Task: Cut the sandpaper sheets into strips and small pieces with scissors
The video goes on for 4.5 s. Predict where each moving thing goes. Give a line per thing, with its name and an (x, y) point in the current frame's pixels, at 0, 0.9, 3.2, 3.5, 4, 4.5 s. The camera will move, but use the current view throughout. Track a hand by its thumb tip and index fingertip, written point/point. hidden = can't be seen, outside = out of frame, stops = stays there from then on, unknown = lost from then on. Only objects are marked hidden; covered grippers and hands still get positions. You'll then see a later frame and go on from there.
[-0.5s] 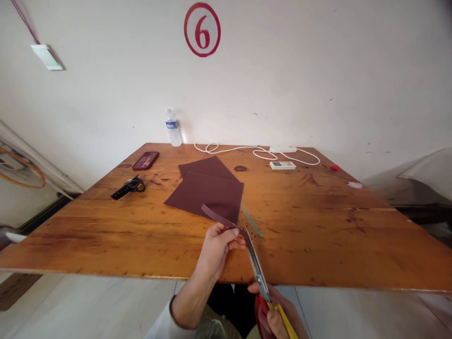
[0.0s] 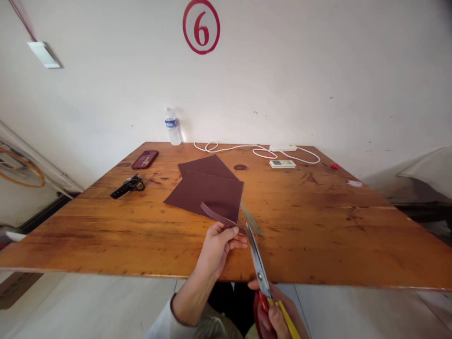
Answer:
narrow maroon sandpaper strip: (220, 218) (246, 245) (219, 213) (221, 214) stops
left hand: (243, 228)/(236, 230) (269, 278)/(266, 275) (232, 216)/(224, 225) (233, 216)/(226, 223) stops

